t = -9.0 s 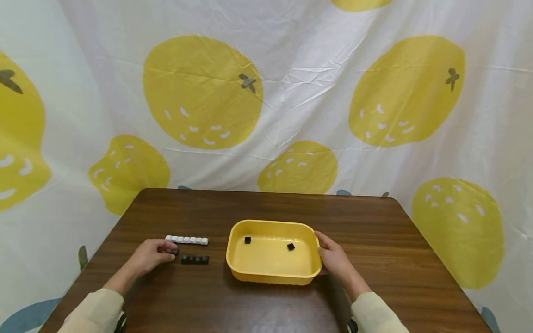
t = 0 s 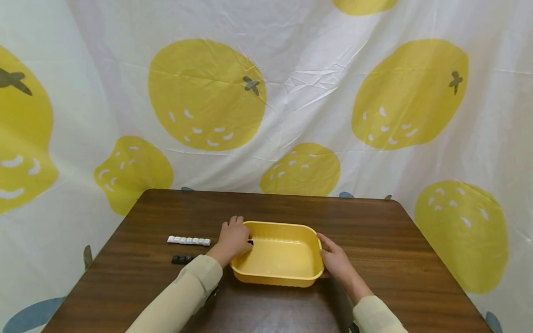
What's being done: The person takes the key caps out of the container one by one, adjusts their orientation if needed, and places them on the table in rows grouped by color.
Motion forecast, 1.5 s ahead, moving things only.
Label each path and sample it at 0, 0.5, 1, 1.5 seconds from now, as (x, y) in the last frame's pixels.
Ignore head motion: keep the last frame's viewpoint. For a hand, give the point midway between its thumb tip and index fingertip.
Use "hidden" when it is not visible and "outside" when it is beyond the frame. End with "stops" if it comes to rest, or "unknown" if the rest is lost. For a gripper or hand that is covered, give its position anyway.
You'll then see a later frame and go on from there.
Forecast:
black key cap: (251, 242) (255, 236) (265, 237) (264, 232)
left hand: (256, 238) (260, 232) (269, 234) (271, 232)

